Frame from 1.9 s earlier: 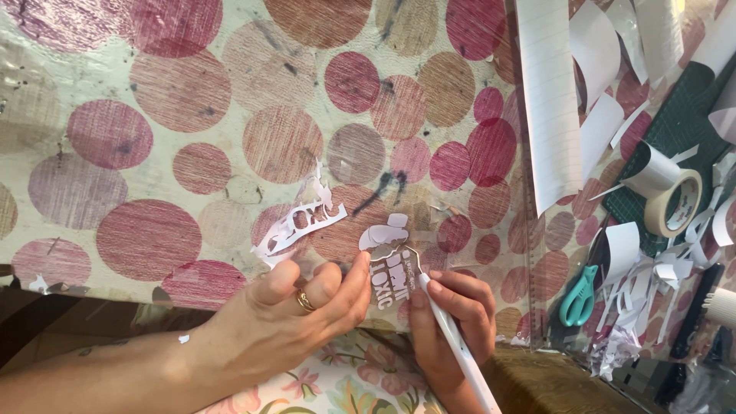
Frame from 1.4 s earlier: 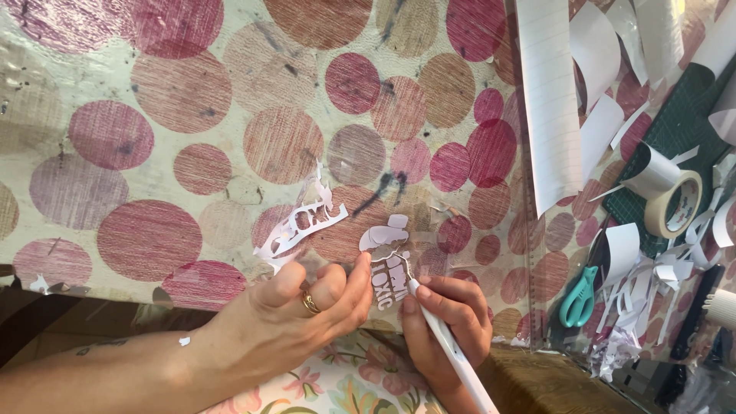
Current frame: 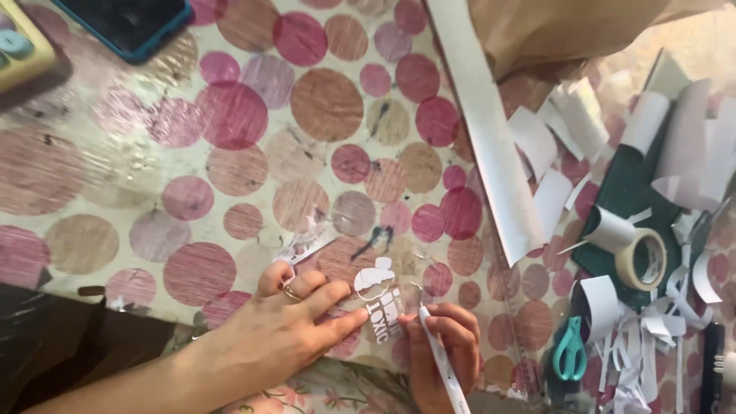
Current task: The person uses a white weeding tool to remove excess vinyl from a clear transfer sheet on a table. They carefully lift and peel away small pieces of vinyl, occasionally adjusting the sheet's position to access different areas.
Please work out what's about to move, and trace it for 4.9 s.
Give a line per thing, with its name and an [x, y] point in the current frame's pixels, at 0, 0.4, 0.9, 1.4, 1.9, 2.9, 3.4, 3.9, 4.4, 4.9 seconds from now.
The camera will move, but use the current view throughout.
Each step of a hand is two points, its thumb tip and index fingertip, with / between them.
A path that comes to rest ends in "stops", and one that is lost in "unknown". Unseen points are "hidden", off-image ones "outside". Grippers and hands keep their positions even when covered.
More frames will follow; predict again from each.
white weeding tool: [442, 359] [443, 381] [473, 350] [482, 330] [489, 336] [447, 349] stops
clear transfer sheet with white vinyl lettering: [383, 300] outside outside outside [404, 329] [373, 281] stops
peeled white vinyl scrap with letter cutouts: [301, 247] [301, 247] [269, 169] [288, 162] [282, 176] stops
left hand: [334, 332]/[359, 315] [321, 341]/[345, 319] [271, 241]/[283, 224] [300, 216]/[299, 199] [394, 290]/[395, 236] [379, 298]/[392, 249] stops
right hand: [414, 323]/[425, 327] [410, 350]/[428, 355] [431, 304]/[440, 299] [446, 286]/[456, 282] [450, 292]/[462, 289] [407, 308]/[423, 322] [407, 307]/[421, 316] [407, 306]/[420, 315] [409, 305]/[423, 315] [406, 304]/[419, 311]

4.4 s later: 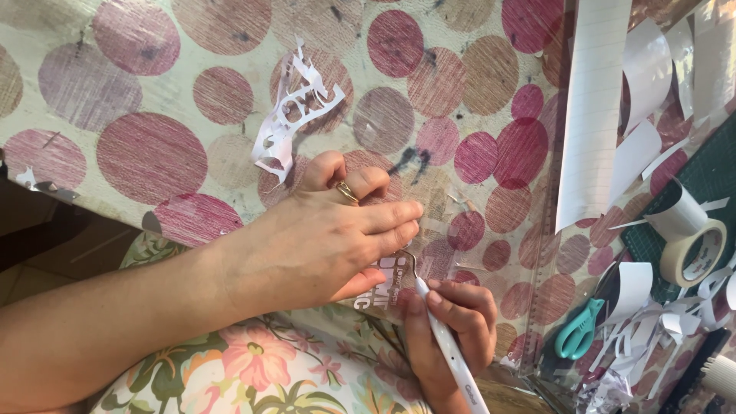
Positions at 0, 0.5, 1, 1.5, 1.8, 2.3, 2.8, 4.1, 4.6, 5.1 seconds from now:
white weeding tool: [449, 347] [446, 345] [446, 346] [445, 346] [458, 345] [461, 341] [463, 342] [464, 341] [450, 353] [459, 349]
left hand: [381, 281]/[408, 226] [382, 283]/[412, 228] [382, 284]/[408, 227] [383, 285]/[409, 227] [383, 284]/[408, 228] [382, 282]/[408, 227] [383, 283]/[408, 228] [382, 282]/[387, 252] [382, 285]/[383, 259] [384, 285]/[388, 255]
right hand: [414, 293]/[429, 308] [411, 292]/[425, 303] [412, 295]/[426, 309] [408, 292]/[423, 303] [417, 292]/[433, 302] [418, 291]/[434, 295] [419, 294]/[436, 297] [421, 292]/[435, 295] [399, 305]/[425, 309] [408, 297]/[425, 303]

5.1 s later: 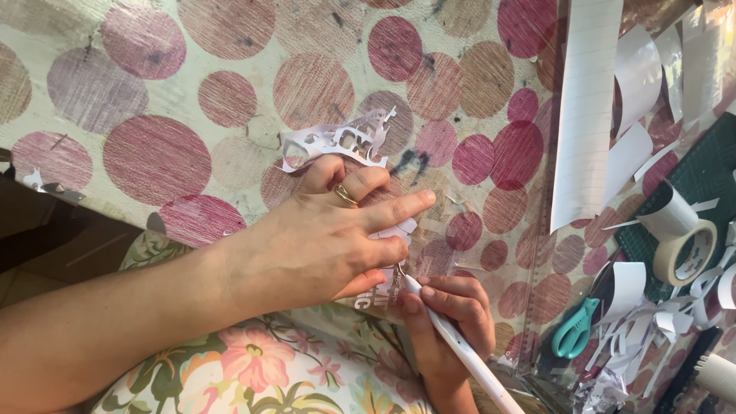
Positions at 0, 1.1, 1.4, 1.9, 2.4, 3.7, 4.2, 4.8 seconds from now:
white weeding tool: [460, 345] [475, 341] [476, 340] [477, 338] [476, 337] [467, 343] stops
left hand: [387, 282]/[390, 253] [385, 282]/[388, 251] [385, 284]/[390, 251] [384, 284]/[395, 243] [382, 286]/[398, 238] [384, 282]/[400, 229] [385, 282]/[403, 228] [381, 285]/[397, 235]
right hand: [410, 294]/[427, 300] [430, 292]/[440, 299] [430, 291]/[441, 301] [434, 287]/[442, 297] [433, 286]/[442, 295] [416, 294]/[431, 301] [411, 295]/[427, 302] [423, 305]/[440, 308]

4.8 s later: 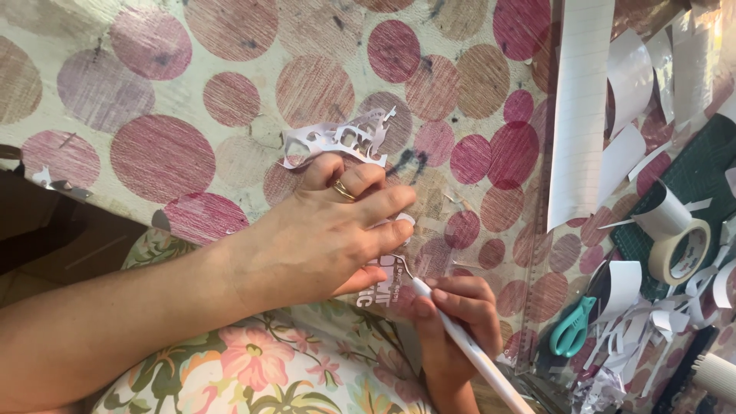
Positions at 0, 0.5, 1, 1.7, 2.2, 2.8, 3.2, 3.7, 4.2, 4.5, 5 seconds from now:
white weeding tool: [462, 342] [459, 351] [479, 346] [433, 341] [434, 341] [435, 341] [440, 342] [446, 339] [445, 337] stops
clear transfer sheet with white vinyl lettering: [393, 265] [396, 272] [384, 267] stops
left hand: [381, 282]/[396, 233] [379, 275]/[413, 220] [355, 275]/[371, 236] [354, 264]/[372, 230] [354, 267]/[371, 232] stops
right hand: [422, 301]/[439, 304] [431, 309]/[452, 307] [436, 293]/[452, 300] [389, 292]/[407, 299] [388, 291]/[407, 301] [388, 294]/[408, 303] [392, 292]/[412, 304] [397, 294]/[416, 303] [394, 292]/[414, 303] [394, 291]/[413, 299] [395, 292]/[415, 297]

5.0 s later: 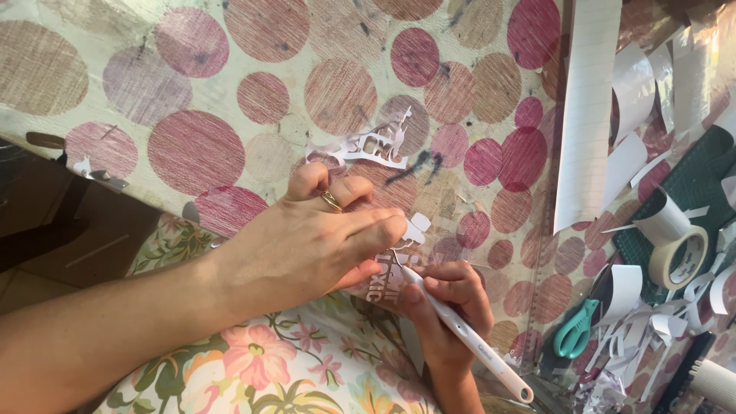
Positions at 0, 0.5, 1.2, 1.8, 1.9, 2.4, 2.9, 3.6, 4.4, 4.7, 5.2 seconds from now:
white weeding tool: [461, 327] [460, 328] [470, 331] [479, 332] [479, 333] [465, 324] [463, 325] [447, 331] [433, 341] [426, 342] [421, 349]
left hand: [374, 265]/[391, 229] [375, 264]/[397, 229] [375, 264]/[396, 228] [375, 264]/[395, 229] [375, 265]/[396, 228] [374, 261]/[390, 230] [374, 264]/[395, 226] [374, 256]/[392, 226] [370, 249]/[385, 234] [372, 252]/[385, 231] [373, 257]/[387, 228]
right hand: [410, 287]/[430, 292] [411, 287]/[430, 292] [423, 285]/[438, 294] [435, 283]/[447, 296] [436, 283]/[449, 298] [416, 284]/[432, 291] [411, 285]/[428, 289] [401, 286]/[420, 292] [390, 289]/[409, 295] [390, 290]/[406, 296] [389, 292]/[400, 297]

